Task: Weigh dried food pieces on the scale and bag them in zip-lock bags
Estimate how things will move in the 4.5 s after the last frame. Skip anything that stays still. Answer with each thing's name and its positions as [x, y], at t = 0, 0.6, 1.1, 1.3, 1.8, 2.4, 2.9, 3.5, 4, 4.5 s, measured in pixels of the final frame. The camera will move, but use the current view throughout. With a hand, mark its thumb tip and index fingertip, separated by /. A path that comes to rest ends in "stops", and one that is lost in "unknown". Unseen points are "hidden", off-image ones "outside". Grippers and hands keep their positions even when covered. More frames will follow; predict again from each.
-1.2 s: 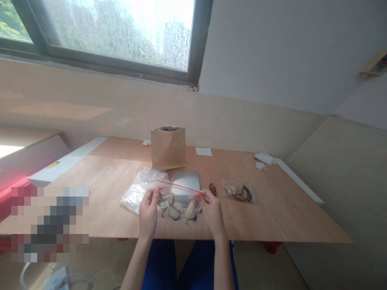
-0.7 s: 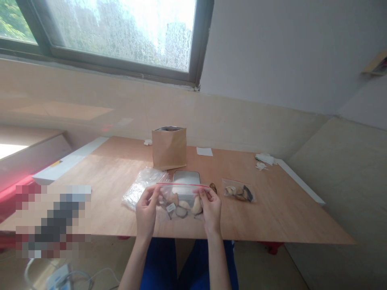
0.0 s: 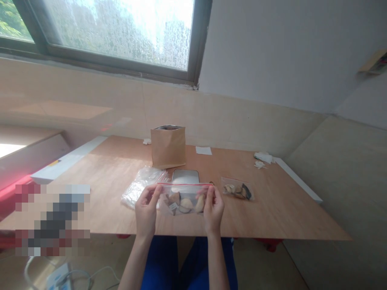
left hand: [161, 187]/[162, 189] [161, 187]/[164, 191] [163, 189]/[163, 192] [163, 188]/[165, 192] [169, 190]/[169, 190] [169, 191]/[169, 191] [171, 192]/[171, 193] [173, 194]/[173, 193] [173, 192]/[173, 192] [177, 195]/[180, 195]
right hand: [211, 187]/[201, 193] [199, 188]/[195, 192] [200, 189]/[197, 191] [200, 188]/[197, 192] [194, 192]/[194, 192] [195, 191]/[195, 193] [197, 189]/[194, 191] [190, 193]/[190, 193] [189, 193]/[189, 195] [184, 194]/[184, 196]

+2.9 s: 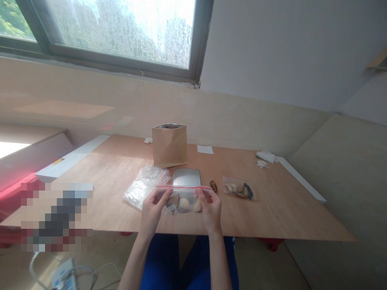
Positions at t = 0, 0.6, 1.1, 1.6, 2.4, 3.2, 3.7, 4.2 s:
left hand: [172, 190]/[172, 192] [174, 192]/[174, 192] [174, 191]/[174, 190] [178, 193]/[182, 194] [180, 194]/[181, 195] [167, 187]/[175, 193] [158, 185]/[173, 192] [162, 174]/[159, 170]
right hand: [198, 188]/[195, 190] [192, 192]/[191, 192] [190, 192]/[190, 193] [185, 193]/[185, 195] [182, 193]/[182, 195] [187, 189]/[181, 192] [201, 185]/[187, 194] unknown

